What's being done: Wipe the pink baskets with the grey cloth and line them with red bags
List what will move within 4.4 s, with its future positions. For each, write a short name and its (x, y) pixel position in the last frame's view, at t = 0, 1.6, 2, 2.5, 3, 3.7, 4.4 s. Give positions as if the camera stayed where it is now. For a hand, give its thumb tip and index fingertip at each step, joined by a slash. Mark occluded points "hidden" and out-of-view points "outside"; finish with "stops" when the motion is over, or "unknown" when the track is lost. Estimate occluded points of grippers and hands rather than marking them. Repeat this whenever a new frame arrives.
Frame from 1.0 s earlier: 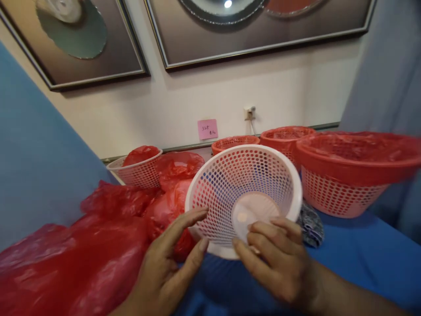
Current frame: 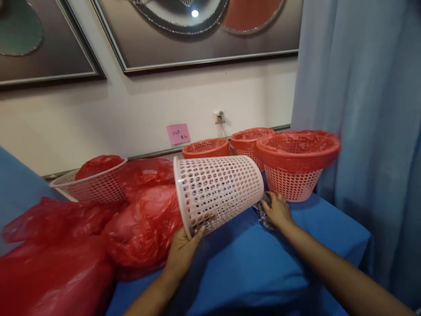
pale pink perforated basket: (217, 190) (210, 199) (215, 199) (214, 196) (215, 198) (217, 198) (218, 195)
grey cloth: (266, 213) (237, 204) (229, 197) (222, 208) (251, 186) (257, 184) (227, 202)
left hand: (209, 225)/(210, 217) (224, 235)/(231, 219) (223, 235)/(227, 217) (225, 236)/(232, 218) (222, 231)/(231, 215) (223, 235)/(233, 219) (218, 232)/(224, 216)
right hand: (263, 201)/(264, 193) (248, 194)/(249, 185) (228, 217)/(234, 196) (233, 223)/(227, 209) (252, 186)/(257, 176) (256, 182)/(261, 176) (240, 213)/(234, 199)

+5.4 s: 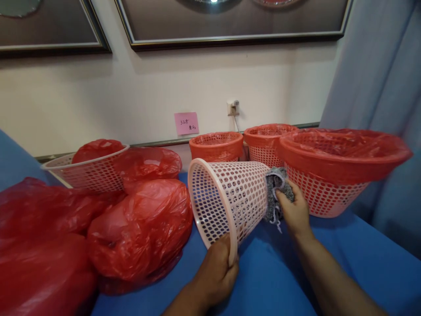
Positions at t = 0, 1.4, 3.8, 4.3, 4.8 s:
grey cloth: (278, 192) (276, 192) (254, 208) (251, 214) (247, 213)
left hand: (237, 260)/(247, 231) (233, 259)/(252, 228) (233, 245)/(239, 229) (242, 256)/(250, 232) (232, 245)/(238, 226)
right hand: (277, 191)/(281, 180) (277, 192)/(281, 181) (263, 217)/(263, 198) (259, 228)/(258, 205) (259, 227)/(257, 207)

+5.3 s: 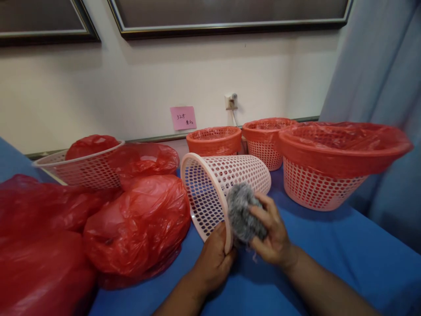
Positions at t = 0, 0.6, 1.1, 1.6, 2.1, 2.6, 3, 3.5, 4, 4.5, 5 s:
pale pink perforated basket: (222, 191) (223, 195) (229, 189) (225, 193) (226, 192) (228, 185) (233, 186) (224, 190) (225, 191) (231, 186) (224, 191)
grey cloth: (245, 212) (272, 189) (233, 232) (273, 186) (255, 200) (239, 218) (236, 217) (250, 200) (274, 188) (236, 226) (273, 188)
left hand: (241, 245)/(243, 220) (238, 250)/(251, 228) (230, 252)/(229, 220) (225, 240)/(233, 234) (227, 250)/(243, 234) (235, 241)/(244, 229) (226, 234)/(229, 230) (232, 237)/(241, 223) (230, 240)/(243, 225) (237, 241)/(236, 229) (231, 235)/(238, 219)
right hand: (253, 228)/(251, 206) (273, 185)/(277, 177) (249, 252)/(236, 232) (272, 189)/(278, 176) (262, 209)/(259, 191) (247, 239)/(236, 223) (249, 229)/(239, 214) (255, 216)/(254, 195) (273, 185)/(277, 176) (247, 249)/(235, 232) (272, 187)/(278, 176)

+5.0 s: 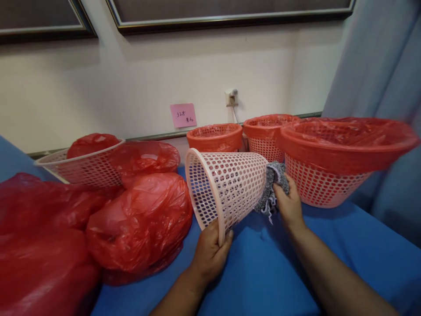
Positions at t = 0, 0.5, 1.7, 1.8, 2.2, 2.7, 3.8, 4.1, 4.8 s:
grey cloth: (274, 185) (265, 190) (257, 197) (247, 215) (274, 188) (241, 222) (277, 186) (255, 195) (274, 187)
left hand: (232, 232)/(238, 216) (237, 234)/(246, 220) (235, 241)/(244, 221) (236, 240)/(245, 220) (229, 241)/(245, 219) (237, 240)/(239, 220) (230, 238)/(244, 212) (230, 238)/(246, 216) (232, 232)/(236, 216)
right hand: (273, 184)/(279, 173) (267, 194)/(270, 178) (260, 207)/(261, 185) (253, 229)/(249, 206) (274, 181)/(277, 175) (253, 243)/(240, 226) (277, 182)/(278, 174) (261, 206)/(261, 185) (273, 190)/(278, 175)

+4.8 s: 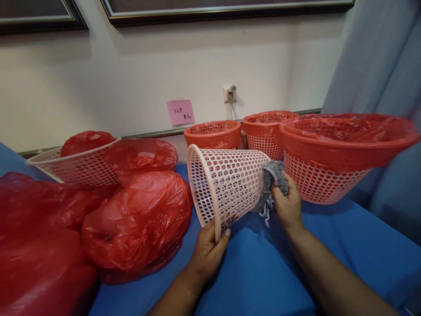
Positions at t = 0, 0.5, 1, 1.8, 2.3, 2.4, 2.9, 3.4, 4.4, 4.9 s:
grey cloth: (272, 184) (267, 181) (270, 181) (243, 205) (243, 211) (242, 211) (263, 184) (275, 182) (261, 187) (273, 183)
left hand: (230, 230)/(235, 215) (233, 232)/(239, 214) (233, 231)/(245, 213) (227, 230)/(232, 222) (235, 238)/(246, 224) (234, 237)/(247, 221) (230, 236)/(244, 216) (233, 238)/(249, 222) (228, 242)/(239, 219) (223, 244)/(239, 215)
right hand: (272, 187)/(276, 173) (263, 186)/(276, 165) (269, 187)/(273, 170) (254, 217)/(249, 199) (248, 226)/(247, 207) (248, 227)/(245, 210) (263, 194)/(268, 175) (271, 182)/(278, 168) (262, 195)/(266, 175) (270, 181)/(276, 169)

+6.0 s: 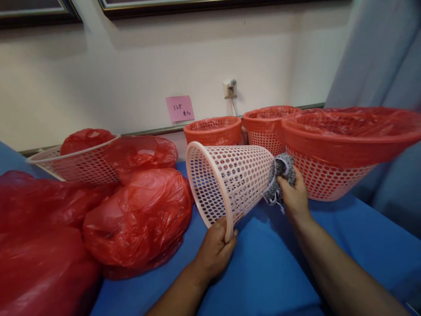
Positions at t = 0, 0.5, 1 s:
grey cloth: (280, 177) (247, 198) (252, 197)
right hand: (277, 176)/(286, 163) (256, 211)/(251, 193) (255, 215)/(255, 194)

